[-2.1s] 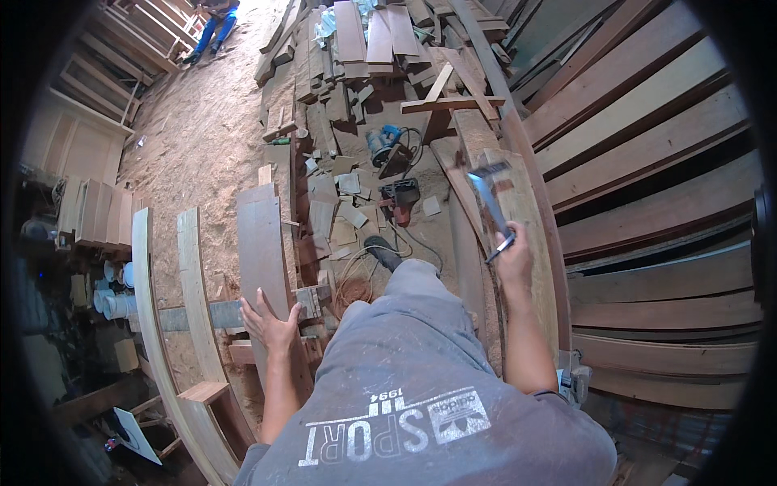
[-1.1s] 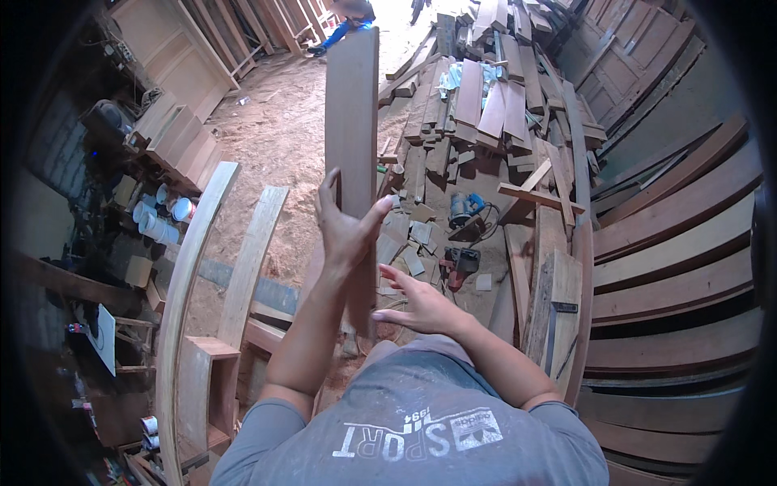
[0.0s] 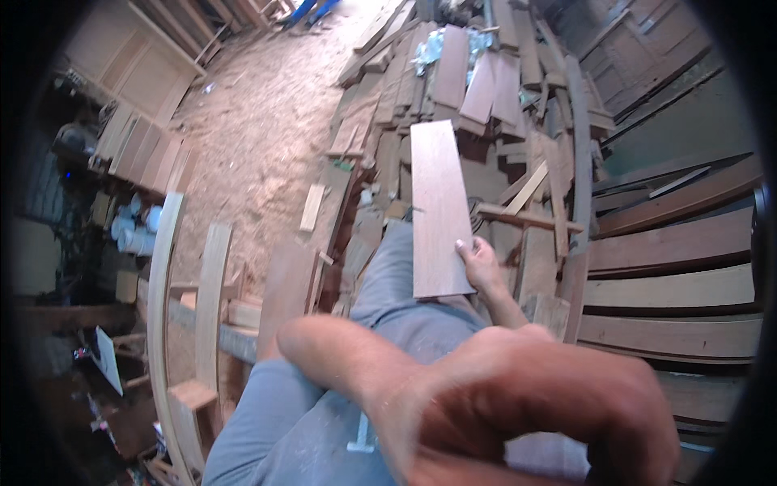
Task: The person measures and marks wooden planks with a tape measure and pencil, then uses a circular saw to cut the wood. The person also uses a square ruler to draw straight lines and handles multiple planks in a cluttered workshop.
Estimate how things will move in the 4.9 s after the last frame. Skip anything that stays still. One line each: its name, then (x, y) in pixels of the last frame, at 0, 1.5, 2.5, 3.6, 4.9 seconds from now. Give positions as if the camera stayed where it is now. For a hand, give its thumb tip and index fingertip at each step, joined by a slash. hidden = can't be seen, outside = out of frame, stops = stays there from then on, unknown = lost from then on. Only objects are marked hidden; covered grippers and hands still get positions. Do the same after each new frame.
short reddish wooden plank: (439, 209) (508, 99) (486, 72) (524, 80) (458, 164)
short reddish wooden plank: (507, 89) hidden (486, 55) (544, 34) hidden
left hand: outside/(643, 431) (422, 214)/(415, 204) (426, 214)/(417, 205) (427, 212)/(417, 203) (441, 166)/(433, 180)
right hand: (456, 240)/(456, 240) (505, 123)/(530, 134) (484, 100)/(498, 100) (482, 100)/(499, 102) (455, 181)/(478, 191)

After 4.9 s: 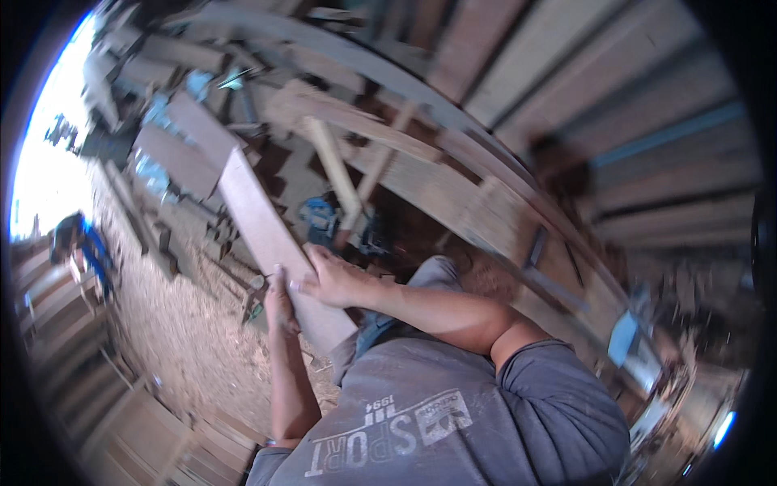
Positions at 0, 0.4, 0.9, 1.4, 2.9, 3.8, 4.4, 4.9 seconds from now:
black pencil: (573, 262) (579, 246) (540, 194) (201, 164) (189, 162) (202, 131) (208, 126) (210, 118)
short reddish wooden plank: (279, 249) (287, 267) (309, 276) (292, 268) (286, 261) stops
short reddish wooden plank: hidden hidden (277, 291) (270, 280) stops
left hand: (278, 267)/(292, 268) (284, 273)/(291, 280) (308, 282)/(322, 281) (301, 275)/(308, 286) (293, 266)/(301, 285) stops
right hand: (298, 282)/(316, 240) (553, 259)/(560, 249) (536, 217)/(537, 207) (217, 164)/(216, 159) (196, 162)/(198, 159) (209, 132)/(212, 129) (215, 126)/(218, 124) (215, 120)/(217, 118)

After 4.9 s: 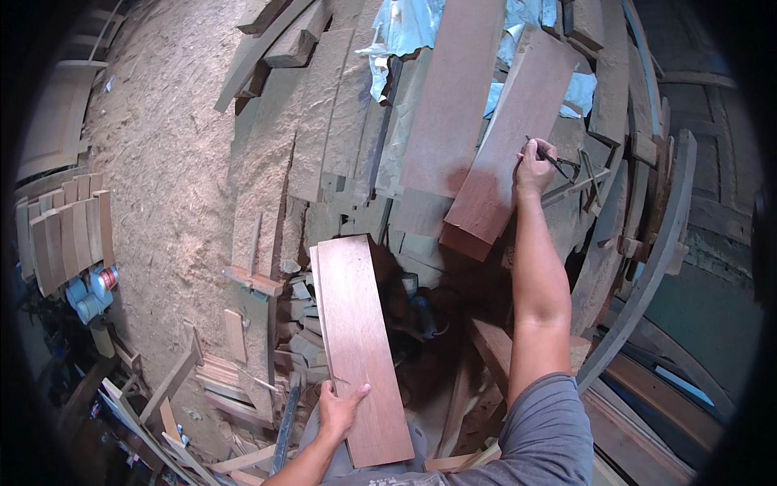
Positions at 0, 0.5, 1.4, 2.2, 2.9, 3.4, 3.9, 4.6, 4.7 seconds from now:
black pencil: (549, 159) (560, 170) (436, 270) (443, 266) (449, 280) (451, 351) (533, 222) outside outside
short reddish wooden plank: (362, 350) (355, 353) (392, 279) (392, 281) (391, 279) (444, 268) (542, 133) (533, 147) (533, 147)
short reddish wooden plank: (322, 322) (318, 324) (364, 232) (365, 234) (365, 232) hidden hidden hidden hidden
left hand: (367, 389)/(344, 382) (366, 392)/(342, 385) (390, 315)/(355, 301) (395, 317)/(357, 303) (393, 315)/(356, 301) (428, 307)/(397, 286) (435, 259)/(409, 228) (337, 437)/(335, 423) (333, 444)/(335, 430)
right hand: (531, 140)/(532, 141) (538, 152)/(542, 154) (400, 267)/(405, 261) (413, 254)/(420, 250) (418, 266)/(422, 265) (430, 331)/(435, 324) (522, 224)/(535, 232) outside outside

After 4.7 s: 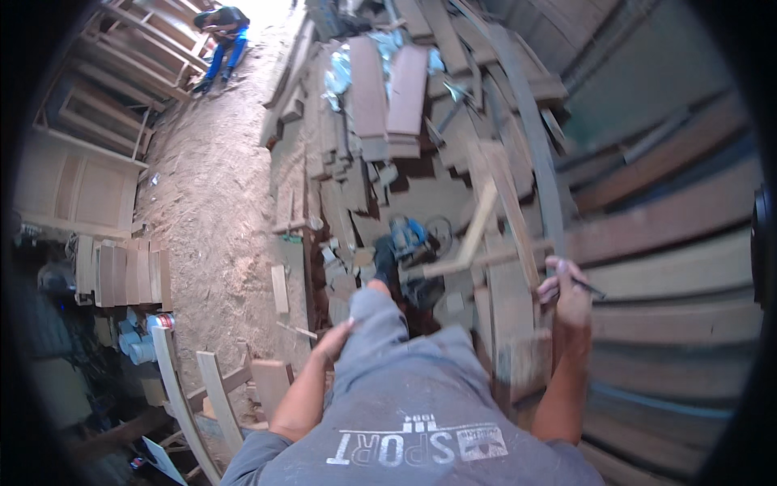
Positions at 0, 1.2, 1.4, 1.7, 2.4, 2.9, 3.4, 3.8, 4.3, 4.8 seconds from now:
yellow and black tape measure: hidden outside outside outside outside outside outside outside (390, 449) (371, 453)
left hand: (353, 317)/(360, 325) (354, 456)/(349, 443) outside/(355, 480) outside outside outside outside outside (294, 471)/(293, 466) (261, 427)/(270, 426)
right hand: (560, 260)/(545, 265) (478, 368)/(497, 357) (371, 427)/(383, 410) outside/(351, 484) (344, 476)/(341, 468) outside outside outside (391, 449)/(386, 442) (372, 454)/(365, 443)

